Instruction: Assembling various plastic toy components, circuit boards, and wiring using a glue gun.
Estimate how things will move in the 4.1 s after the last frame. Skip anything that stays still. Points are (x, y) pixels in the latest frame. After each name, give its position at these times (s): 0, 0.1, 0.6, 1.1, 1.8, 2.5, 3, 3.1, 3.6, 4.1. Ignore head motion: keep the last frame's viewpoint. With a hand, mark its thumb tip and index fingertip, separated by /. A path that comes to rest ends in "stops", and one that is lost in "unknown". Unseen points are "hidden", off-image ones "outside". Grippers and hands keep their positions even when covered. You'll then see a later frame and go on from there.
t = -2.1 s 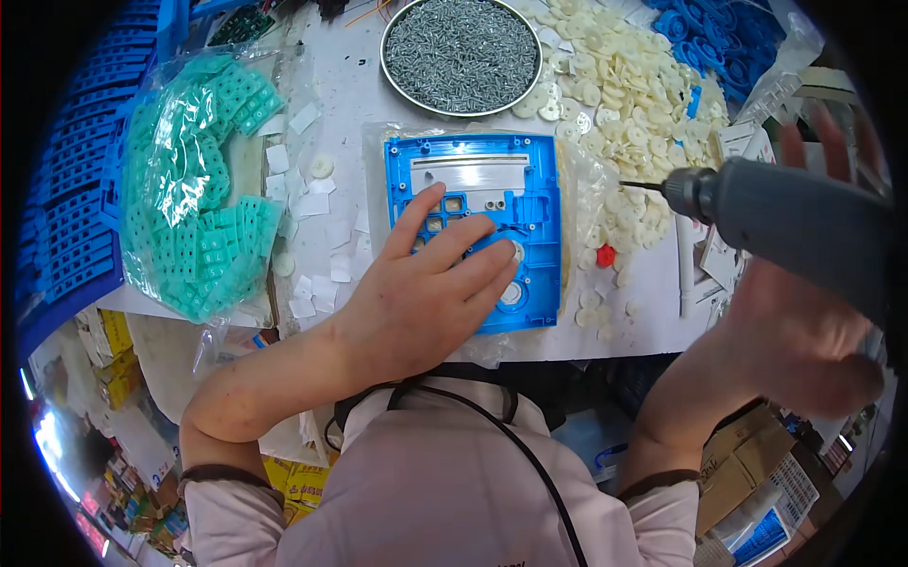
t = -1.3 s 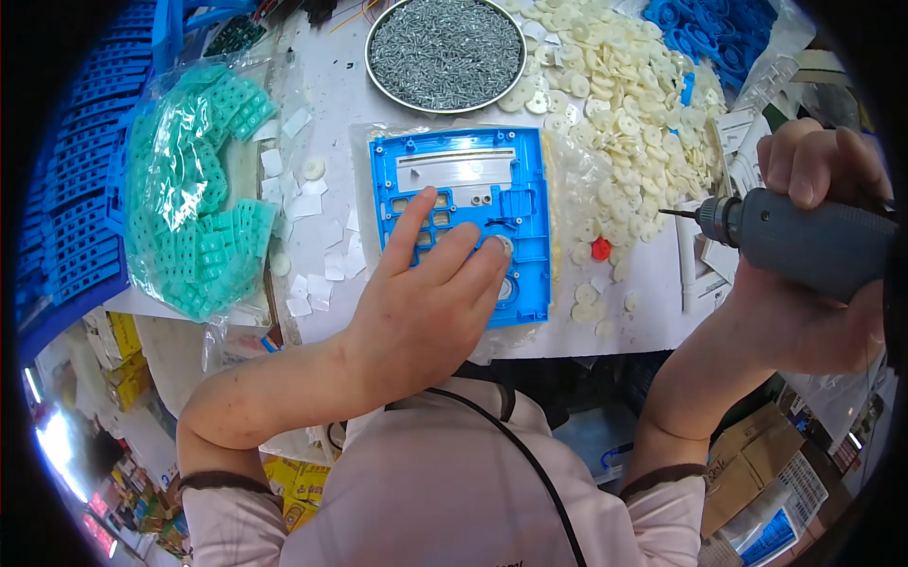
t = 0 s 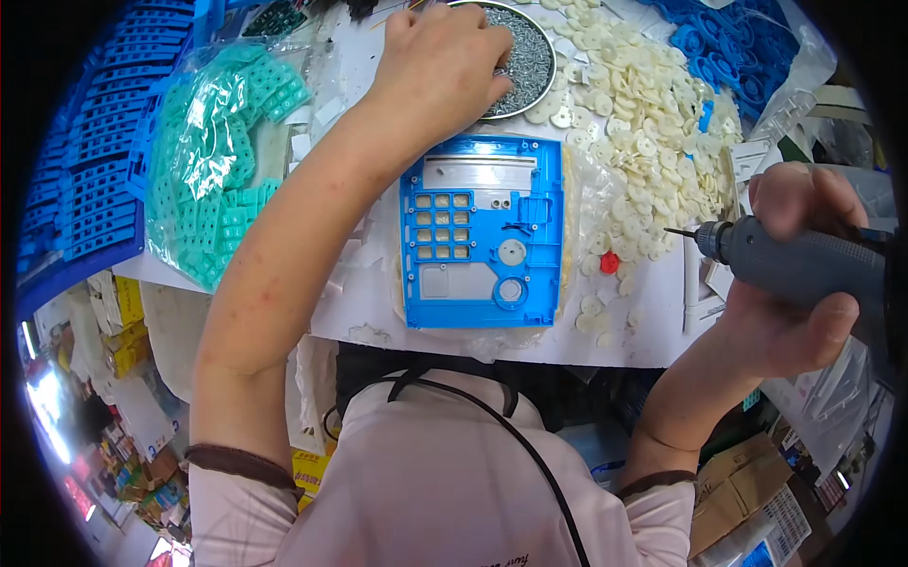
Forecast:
gray electric screwdriver: (803, 265) (799, 263) (780, 237) (765, 237) (706, 438) (698, 378) (660, 345) (656, 340) (646, 326) (815, 290)
small silver screw: hidden hidden hidden hidden (525, 319) (512, 274) (484, 254) (481, 253) hidden hidden
left hand: (502, 73)/(492, 64) (504, 70)/(488, 65) (491, 48)/(466, 49) (494, 45)/(479, 48) (507, 325)/(518, 318) (501, 342)/(513, 271) (488, 336)/(505, 271) (486, 338)/(503, 273) (496, 328)/(497, 286) (260, 182)/(263, 169)
right hand: (842, 342)/(820, 168) (838, 333)/(815, 156) (791, 271)/(736, 83) (789, 290)/(736, 85) (640, 525)/(701, 418) (671, 447)/(717, 315) (591, 359)/(613, 250) (574, 344)/(603, 247) (572, 323)/(583, 220) (781, 273)/(771, 162)

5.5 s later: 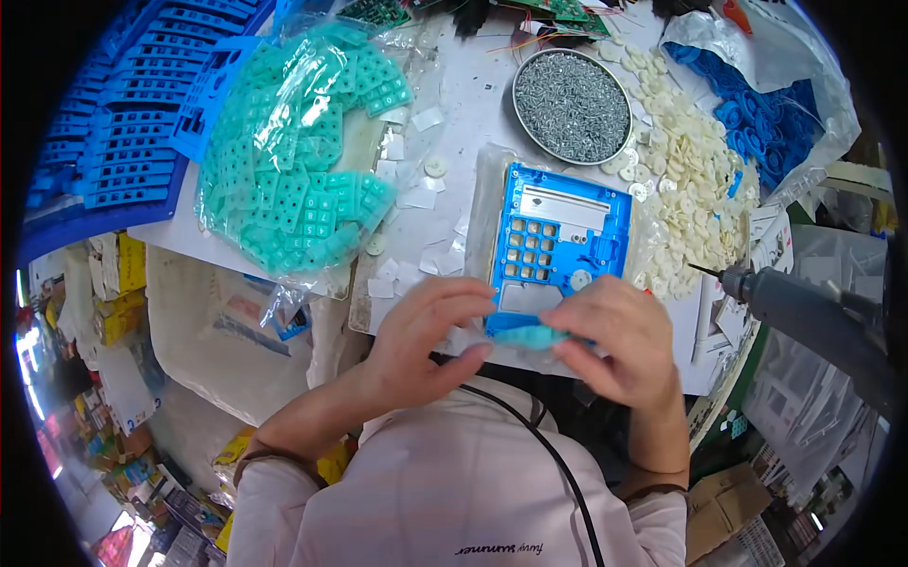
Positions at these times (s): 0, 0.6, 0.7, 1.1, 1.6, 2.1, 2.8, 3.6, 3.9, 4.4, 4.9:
green rubber keypad: (529, 336) (531, 249) (533, 249) (527, 242) (537, 251) (547, 262) stops
brown and green circuit board with wires: hidden hidden hidden hidden hidden outside outside (363, 228) (364, 216) (375, 223) (320, 220)
left hand: (479, 342)/(491, 311) (482, 301)/(506, 283) (487, 302)/(513, 282) (488, 301)/(510, 284) (473, 107)/(477, 96) outside outside (328, 236)/(367, 181) (326, 219)/(369, 219) (347, 226)/(382, 241) (288, 221)/(311, 260)
right hand: (556, 343)/(553, 321) (550, 241)/(540, 217) (552, 240)/(543, 210) (506, 351)/(521, 248) (505, 350)/(517, 253) (543, 357)/(554, 314) (585, 257)/(578, 239) (481, 350)/(508, 340) (493, 276)/(494, 244) (399, 217)/(381, 165) (460, 318)/(469, 217)

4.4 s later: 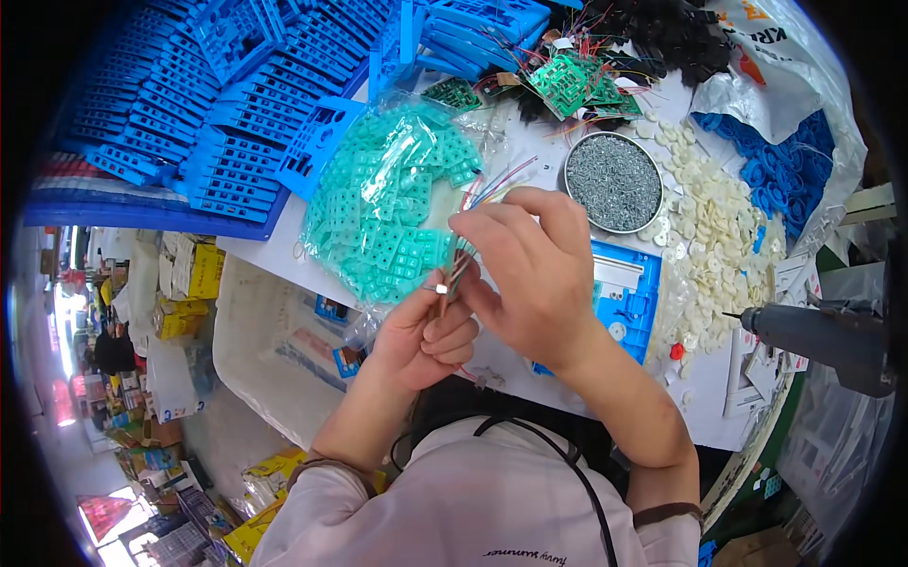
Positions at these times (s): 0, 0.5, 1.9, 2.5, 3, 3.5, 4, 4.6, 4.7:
brown and green circuit board with wires: (451, 269) (410, 262) (435, 293) (407, 269) (485, 336) (554, 460) (603, 395) (601, 337) (600, 321)
small white paper square: hidden hidden hidden hidden hidden (589, 450) (543, 418) (566, 406) (570, 395)
left hand: (429, 269)/(456, 283) (385, 259)/(399, 291) (401, 291)/(427, 273) (359, 273)/(407, 258) (461, 341)/(474, 320) (522, 435)/(531, 432) (551, 384)/(575, 393) (557, 404)/(562, 407) (562, 395)/(567, 399)
right hand: (470, 264)/(462, 225) (508, 340)/(520, 267) (533, 309)/(540, 290) (472, 340)/(465, 308) (595, 471)/(616, 392) (595, 459)/(597, 438) (597, 424)/(586, 371) (613, 337)/(611, 302) (613, 318)/(614, 295)

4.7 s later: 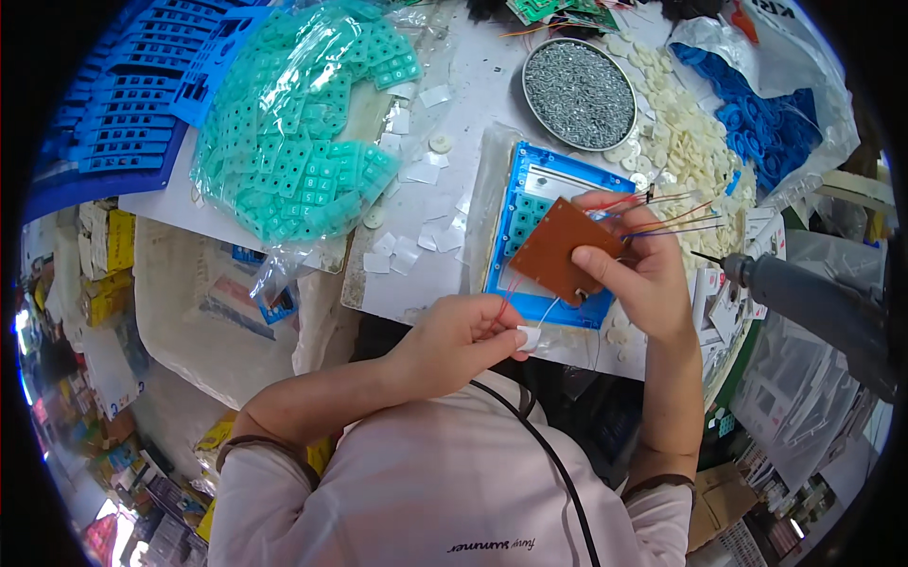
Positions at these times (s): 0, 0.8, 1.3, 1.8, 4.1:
gray electric screwdriver: (814, 305) (814, 305) (814, 305) (814, 305) (774, 335)
brown and green circuit board with wires: (566, 252) (542, 228) stops
left hand: (519, 339)/(523, 342) (474, 350)/(466, 327) (502, 326)/(523, 261) (487, 326)/(517, 258) (547, 291)/(560, 279)
right hand: (583, 249)/(584, 222) (556, 233)/(553, 201) (556, 286)/(568, 223) (531, 313)/(543, 244) (761, 366)/(778, 266)

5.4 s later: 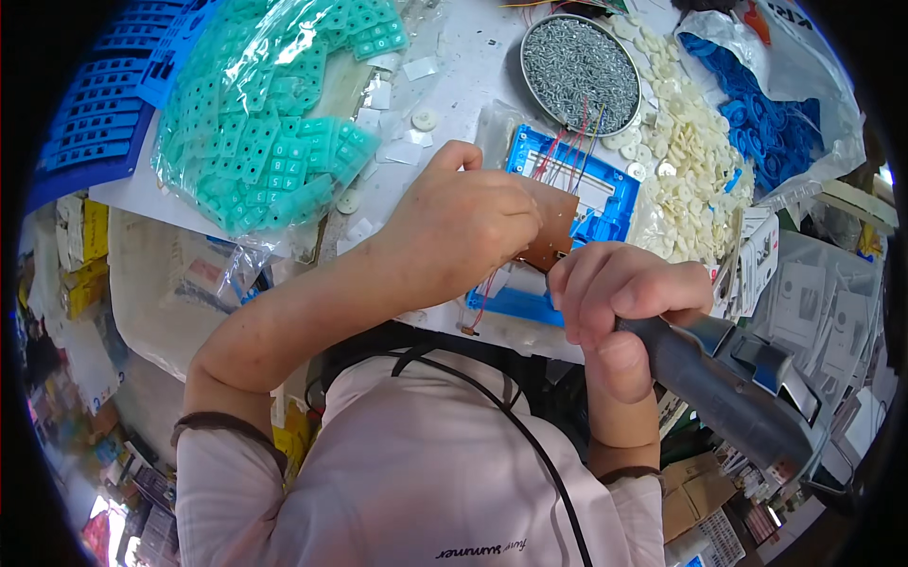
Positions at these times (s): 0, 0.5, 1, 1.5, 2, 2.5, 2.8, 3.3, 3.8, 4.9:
gray electric screwdriver: (695, 376) (698, 380) (727, 378) (732, 317) (735, 317) (722, 316) (754, 364) (730, 378) (730, 273) (810, 333)
small silver screw: hidden hidden (558, 261) (561, 213) (561, 214) (560, 215) (560, 212) (560, 212) hidden hidden
small silver screw: hidden hidden hidden hidden hidden hidden hidden (530, 260) (479, 182) hidden
left hand: (512, 247)/(526, 233) (514, 251)/(524, 242) (541, 266)/(550, 253) (576, 61)/(576, 63) (589, 61)/(577, 68) (605, 81)/(590, 80) (520, 244)/(532, 230) (507, 268)/(519, 252) (502, 285)/(508, 262) (443, 304)/(434, 301)
right hand: (591, 357)/(625, 301) (582, 369)/(616, 308) (688, 414)/(709, 323) (653, 279)/(684, 233) (643, 278)/(680, 240) (611, 264)/(646, 236) (734, 406)/(755, 324) (674, 429)/(695, 318) (598, 233)/(630, 173) (673, 348)/(746, 332)

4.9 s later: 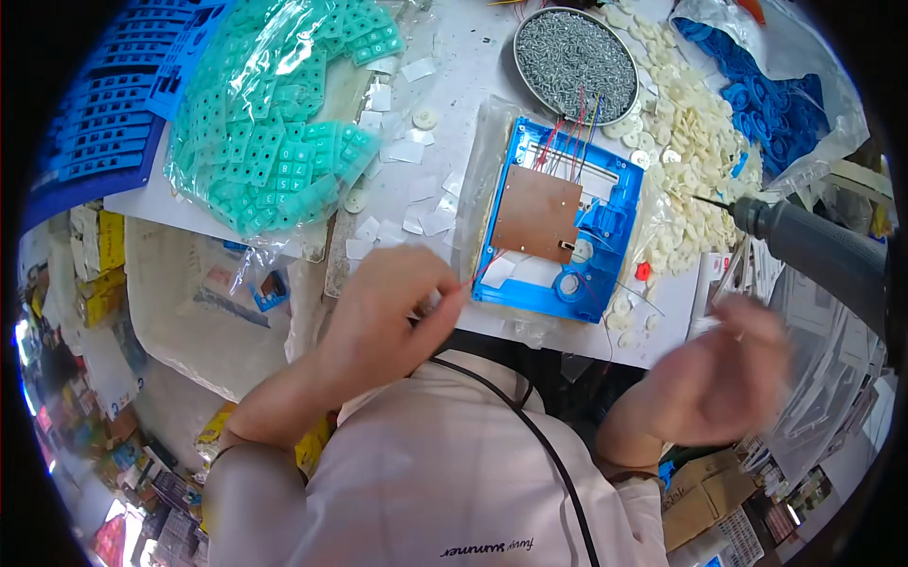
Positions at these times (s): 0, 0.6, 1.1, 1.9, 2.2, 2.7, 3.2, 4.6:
left hand: (452, 298)/(443, 295) (446, 218)/(452, 181) (495, 268)/(507, 256) (505, 270)/(508, 256) (492, 275)/(500, 259) (504, 260)/(512, 250) (491, 252)/(504, 242) (505, 262)/(512, 257)
right hand: (681, 335)/(755, 315) (509, 278)/(520, 271) (529, 297)/(541, 258) (544, 264)/(546, 258) (550, 260)/(554, 253) (550, 255)/(554, 247) (554, 253)/(559, 246) (553, 243)/(559, 226)

